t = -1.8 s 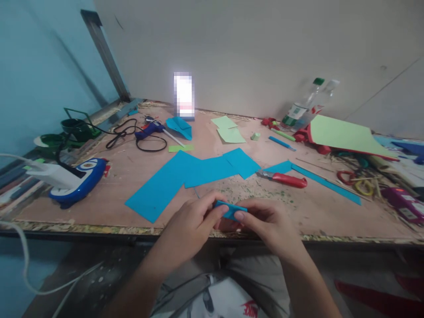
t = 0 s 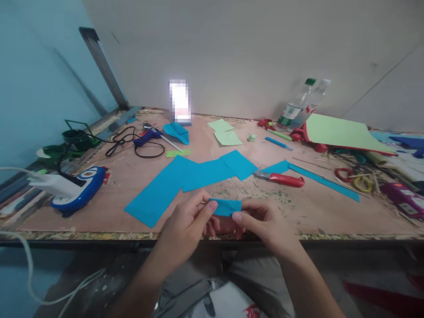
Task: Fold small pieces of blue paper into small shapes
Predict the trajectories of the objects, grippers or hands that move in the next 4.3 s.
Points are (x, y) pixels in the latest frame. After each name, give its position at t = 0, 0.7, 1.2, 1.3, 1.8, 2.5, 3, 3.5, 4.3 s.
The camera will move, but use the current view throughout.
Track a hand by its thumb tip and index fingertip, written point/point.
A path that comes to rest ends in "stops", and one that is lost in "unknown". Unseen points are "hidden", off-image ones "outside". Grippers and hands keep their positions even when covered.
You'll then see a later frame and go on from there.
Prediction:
small folded blue paper: (226, 208) (229, 225) (229, 229) (227, 227) (225, 220) (224, 210) (228, 220) (230, 212) (230, 212)
left hand: (218, 201)/(212, 216) (227, 216)/(222, 232) (226, 216)/(226, 233) (223, 212)/(221, 231) (219, 207)/(218, 225) (217, 203)/(218, 208) (220, 209)/(219, 204) (218, 211)/(217, 195) (222, 213)/(223, 197)
right hand: (229, 217)/(232, 225) (225, 222)/(225, 230) (226, 219)/(225, 231) (226, 219)/(227, 230) (229, 214)/(230, 229) (231, 218)/(224, 202) (227, 216)/(231, 223) (231, 210)/(229, 204) (229, 212)/(229, 213)

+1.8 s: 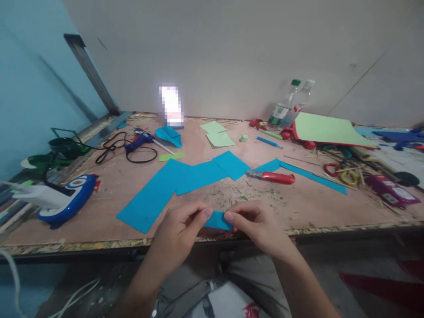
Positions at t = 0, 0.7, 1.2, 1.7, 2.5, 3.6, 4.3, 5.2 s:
small folded blue paper: (218, 220) (217, 210) (222, 219) (223, 211) (222, 211) (223, 218) (225, 218) (219, 216)
left hand: (212, 207)/(211, 225) (210, 204)/(212, 208) (213, 209)/(212, 204) (211, 211)/(210, 196) (215, 213)/(216, 197) (218, 217)/(219, 210) (213, 218)/(221, 217) (215, 209)/(216, 211)
right hand: (221, 213)/(223, 228) (223, 217)/(216, 202) (219, 215)/(225, 223) (223, 209)/(222, 204) (221, 211)/(222, 212) (218, 221)/(221, 223) (224, 214)/(221, 210) (220, 211)/(217, 211)

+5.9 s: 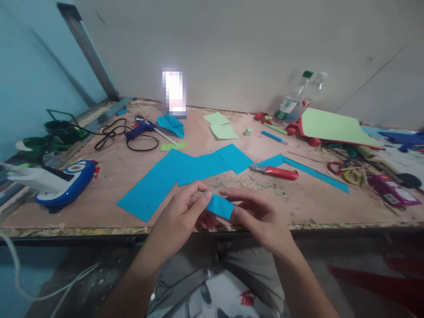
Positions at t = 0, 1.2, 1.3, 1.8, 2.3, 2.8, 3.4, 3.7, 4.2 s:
left hand: (215, 190)/(213, 200) (221, 204)/(219, 201) (221, 205)/(219, 200) (223, 209)/(221, 209) (221, 210)/(222, 206) (220, 203)/(221, 207) (220, 203)/(222, 207) (216, 204)/(221, 210) (216, 204)/(219, 209)
right hand: (231, 207)/(225, 195) (226, 207)/(223, 209) (225, 208)/(223, 209) (224, 208)/(224, 209) (222, 207)/(222, 208) (217, 213)/(221, 210) (219, 206)/(220, 208) (220, 209)/(220, 203) (226, 204)/(222, 200)

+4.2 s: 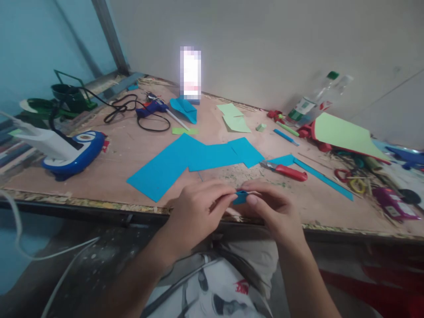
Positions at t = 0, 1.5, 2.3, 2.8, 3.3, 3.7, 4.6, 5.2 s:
small folded blue paper: (241, 197) (237, 189) (240, 198) (238, 203) (231, 203) (233, 201) (238, 195) (239, 201)
left hand: (234, 194)/(237, 199) (233, 198)/(238, 195) (235, 194)/(239, 201) (231, 197)/(232, 203) (225, 188)/(222, 198) (229, 186)/(223, 197) (228, 184)/(227, 201) (233, 194)/(229, 203)
right hand: (244, 195)/(242, 190) (245, 194)/(241, 187) (243, 198)/(242, 196) (237, 200)/(233, 207) (238, 201)/(234, 213) (239, 200)/(234, 203) (240, 206)/(239, 204) (242, 196)/(241, 200)

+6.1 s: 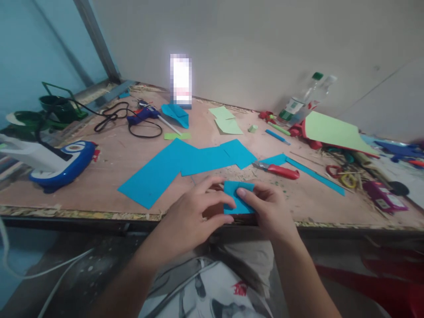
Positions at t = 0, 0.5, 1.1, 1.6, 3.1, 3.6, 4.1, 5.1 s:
small folded blue paper: (238, 198) (234, 194) (227, 189) (230, 192) stops
left hand: (227, 213)/(234, 210) (224, 197)/(222, 206) (218, 192)/(218, 200) (223, 192)/(216, 179) (226, 195)/(216, 210) (225, 193)/(218, 208) (225, 194)/(222, 205) (223, 192)/(217, 207)
right hand: (236, 190)/(234, 195) (239, 192)/(235, 184) (232, 200)/(237, 203) (236, 197)/(249, 193) (229, 197)/(231, 205) (229, 201)/(234, 209) (230, 201)/(233, 210) (233, 200)/(237, 213)

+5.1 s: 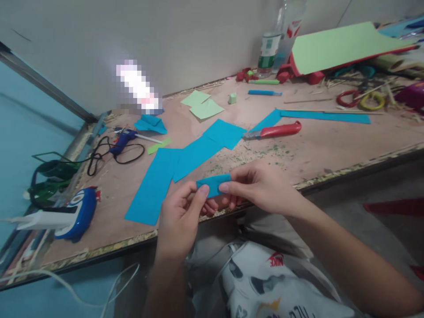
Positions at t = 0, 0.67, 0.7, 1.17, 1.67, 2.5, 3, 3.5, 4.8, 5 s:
small folded blue paper: (213, 185) (217, 186) (217, 187) (222, 191) (214, 187) (219, 182) (219, 185) (219, 188) (213, 199) (216, 199)
left hand: (209, 185)/(209, 201) (215, 191)/(210, 209) (215, 191)/(210, 210) (220, 198)/(212, 214) (212, 193)/(207, 211) (213, 190)/(211, 206) unknown
right hand: (213, 192)/(226, 201) (219, 192)/(237, 202) (219, 192)/(236, 202) (214, 212)/(231, 215) (216, 206)/(233, 207) (218, 187)/(235, 196) unknown

